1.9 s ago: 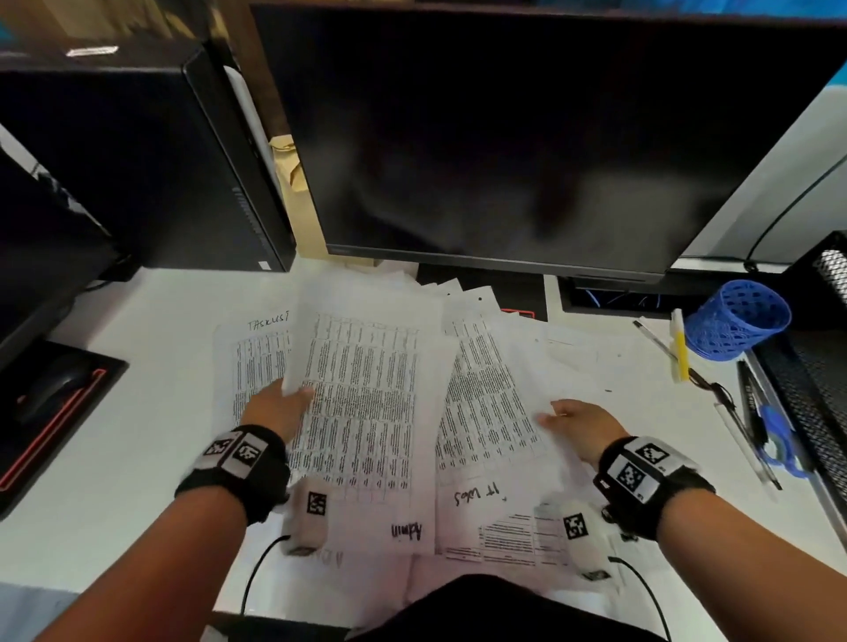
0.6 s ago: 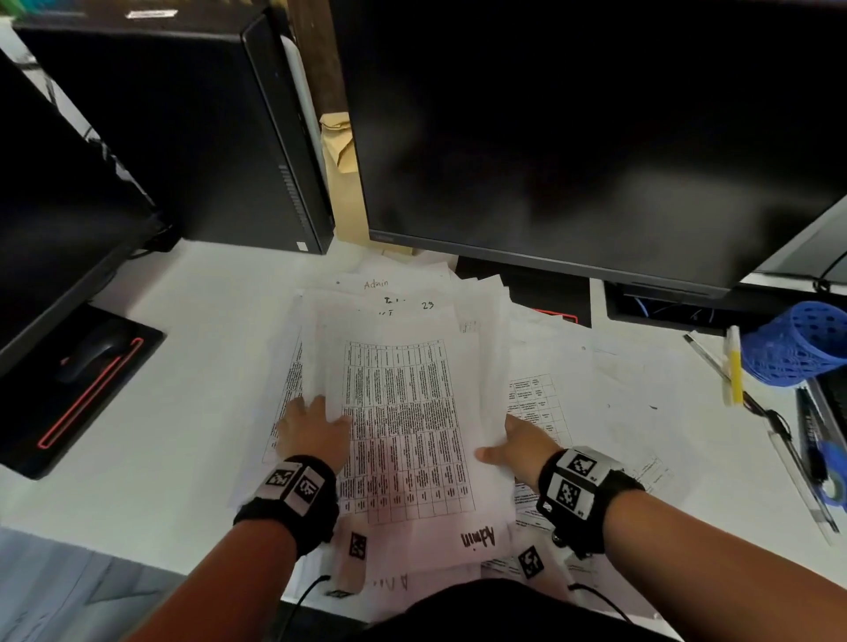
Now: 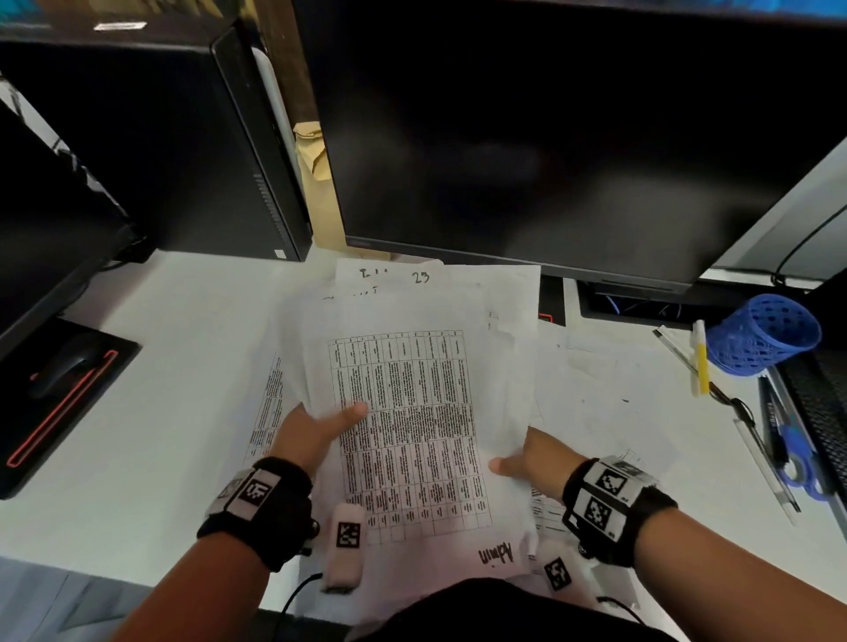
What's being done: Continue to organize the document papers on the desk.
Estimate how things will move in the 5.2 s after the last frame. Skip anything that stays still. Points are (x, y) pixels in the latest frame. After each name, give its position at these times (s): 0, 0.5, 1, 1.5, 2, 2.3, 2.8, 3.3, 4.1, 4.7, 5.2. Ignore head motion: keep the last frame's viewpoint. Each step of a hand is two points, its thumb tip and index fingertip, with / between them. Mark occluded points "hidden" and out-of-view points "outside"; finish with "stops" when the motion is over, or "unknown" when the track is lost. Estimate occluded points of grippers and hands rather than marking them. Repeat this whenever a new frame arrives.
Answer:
paper stack with "Admin" top sheet: (413, 426) (416, 471) (417, 487) (404, 426) (379, 425) (399, 445) (414, 417) (423, 343) (498, 284) (514, 326) (527, 313)
left hand: (372, 402)/(341, 398) (379, 474)/(363, 453) (365, 485)/(358, 479) (371, 390)/(335, 345) (335, 385)/(297, 362) (353, 411)/(334, 403) (370, 392)/(350, 375) (355, 345)/(347, 351) (439, 313)/(418, 300) (473, 329)/(444, 283) (423, 281)/(432, 252)
right hand: (486, 461)/(493, 439) (542, 426)/(571, 402) (566, 435)/(579, 403) (587, 359)/(579, 356) (566, 400)/(555, 380) (511, 443)/(520, 411) (550, 408)/(545, 390) (620, 361)/(610, 341) (615, 310)/(615, 278) (624, 256)/(637, 190) (614, 319)/(625, 277)

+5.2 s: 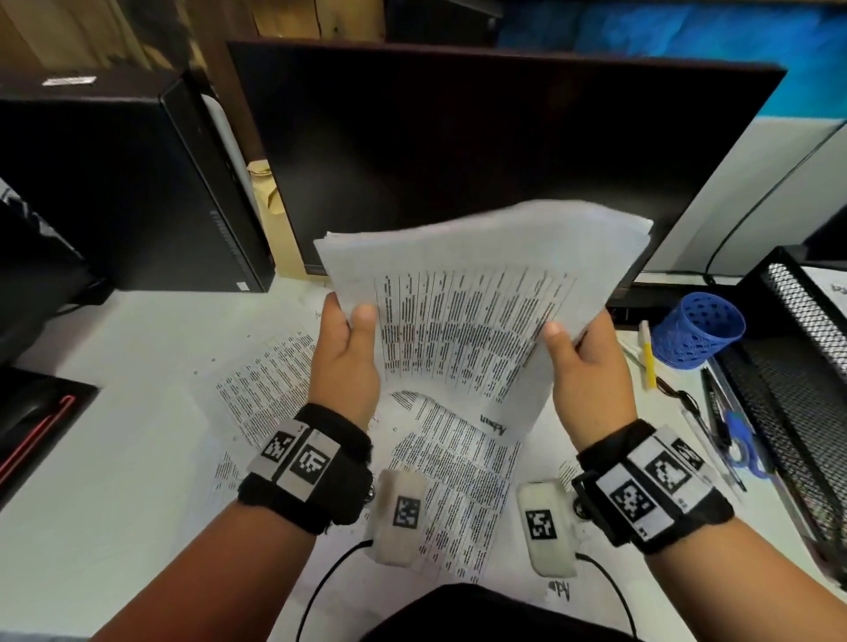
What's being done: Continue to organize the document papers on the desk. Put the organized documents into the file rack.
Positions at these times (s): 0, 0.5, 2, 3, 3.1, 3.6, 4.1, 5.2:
paper stack with "Admin" top sheet: (470, 324) (489, 325) hidden hidden hidden (824, 286) stops
paper stack with "IT Logs" top sheet: (275, 390) (275, 390) (275, 390) (275, 390) (275, 390) (275, 390) (350, 415) (338, 446)
left hand: (368, 301)/(373, 273) (420, 345)/(400, 321) unknown
right hand: (547, 323)/(555, 285) (545, 380)/(553, 348) unknown

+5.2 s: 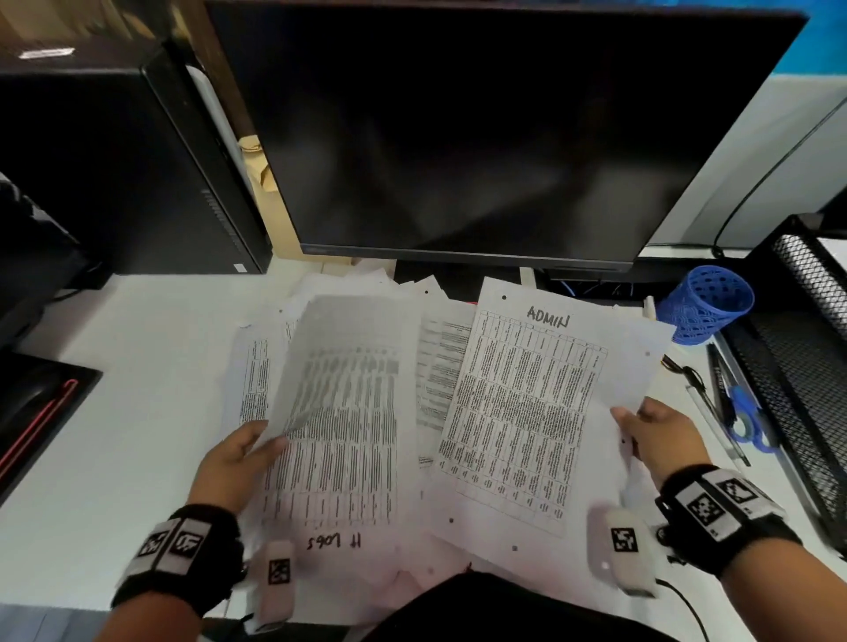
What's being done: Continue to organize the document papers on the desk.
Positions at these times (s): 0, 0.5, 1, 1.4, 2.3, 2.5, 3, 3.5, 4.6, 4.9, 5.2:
paper stack with "IT Logs" top sheet: (341, 426) (403, 468) (386, 434) (400, 457) (390, 461) (393, 475) (376, 483) (385, 454) (342, 444) (368, 452) (369, 448)
left hand: (294, 436)/(289, 424) (373, 438)/(373, 434) (331, 398)/(320, 369) (353, 426)/(330, 411) (355, 422)/(349, 405) (339, 441)/(343, 431) (330, 440)/(325, 401) (339, 401)/(331, 373) (281, 414)/(256, 413) (309, 420)/(294, 424) (321, 416)/(289, 424)
right hand: (615, 412)/(611, 419) (562, 368)/(567, 388) (566, 373)/(575, 387) (498, 420)/(492, 419) (500, 446)/(508, 441) (526, 449)/(507, 426) (508, 424)/(498, 414) (515, 378)/(512, 378) (538, 416)/(539, 407) (500, 421)/(487, 416) (483, 422)/(472, 417)

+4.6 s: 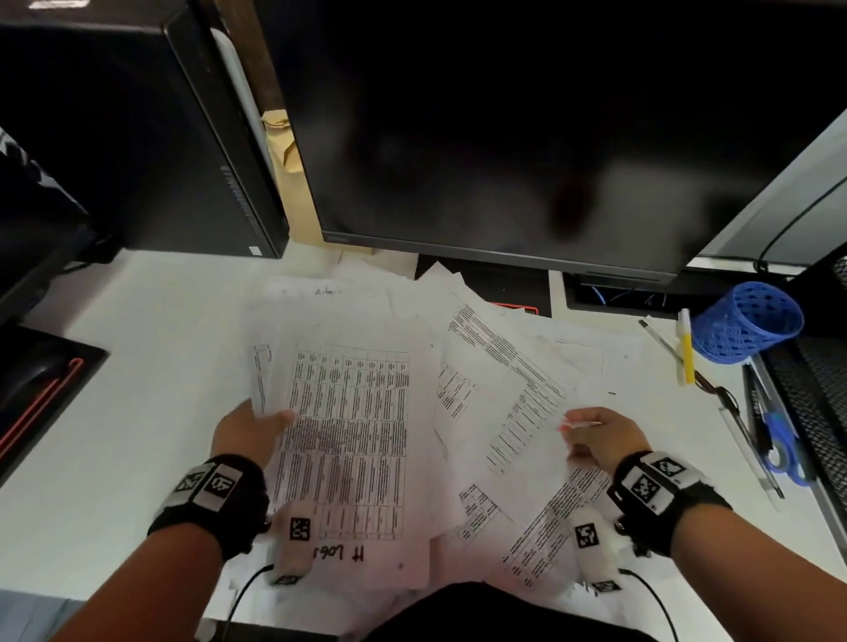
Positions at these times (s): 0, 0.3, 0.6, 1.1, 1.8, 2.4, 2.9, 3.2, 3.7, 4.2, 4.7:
paper stack with "IT Logs" top sheet: (351, 439) (379, 451) (380, 450) (362, 478) (383, 476) (438, 469) (494, 416) (422, 429) (340, 466) (340, 462) (366, 472)
left hand: (294, 410)/(267, 406) (323, 419)/(306, 420) (336, 417)/(301, 419) (306, 445)/(302, 438) (330, 440)/(326, 434) (368, 428)/(367, 412) (413, 364)/(403, 348) (353, 381)/(347, 352) (269, 435)/(265, 417) (271, 435)/(259, 435) (295, 429)/(291, 427)
right hand: (562, 430)/(564, 420) (523, 434)/(510, 427) (505, 433)/(493, 427) (466, 441)/(494, 454) (554, 415)/(564, 411) (599, 429)/(590, 410) (589, 384)/(581, 380) (570, 378)/(539, 398) (512, 442)/(534, 402) (567, 434)/(580, 435) (491, 429)/(493, 441)

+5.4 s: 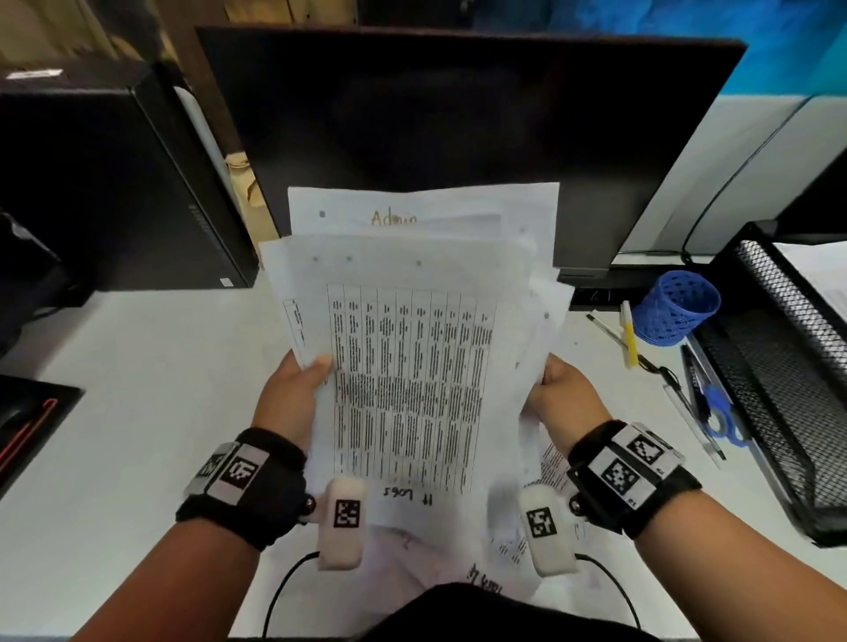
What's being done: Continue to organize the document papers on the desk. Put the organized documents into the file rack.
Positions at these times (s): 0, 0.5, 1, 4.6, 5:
paper stack with "IT Logs" top sheet: (408, 384) (440, 304) (465, 341) hidden hidden
left hand: (328, 353)/(331, 338) (344, 322)/(309, 282) (393, 341)/(355, 296) unknown
right hand: (514, 391)/(501, 377) (555, 310)/(562, 276) (558, 264)/(660, 174) unknown

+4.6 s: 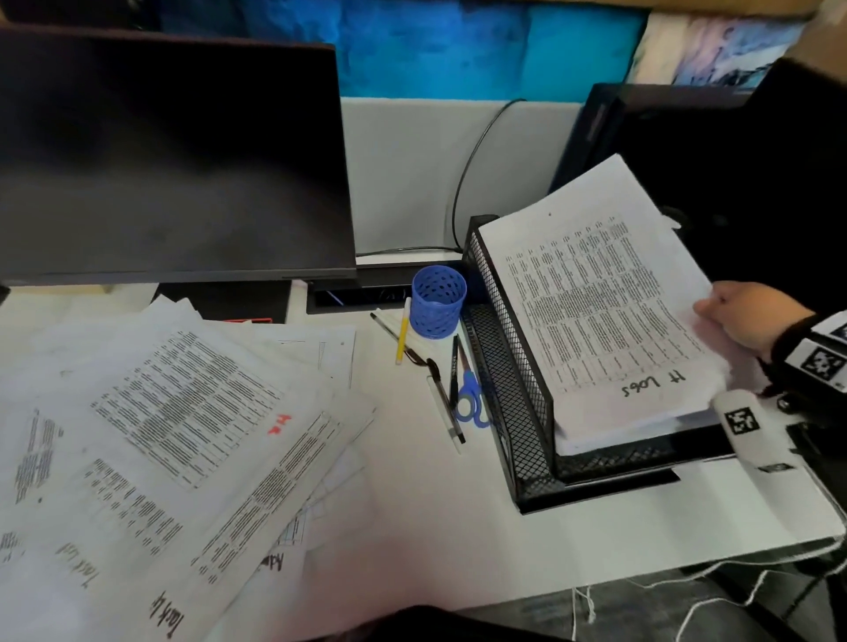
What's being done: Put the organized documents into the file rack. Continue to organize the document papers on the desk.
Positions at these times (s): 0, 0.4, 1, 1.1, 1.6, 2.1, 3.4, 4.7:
paper stack with red "HR" top sheet: (185, 404) (185, 404) (185, 404) (185, 404) (185, 404) (146, 424) (114, 471) (118, 503)

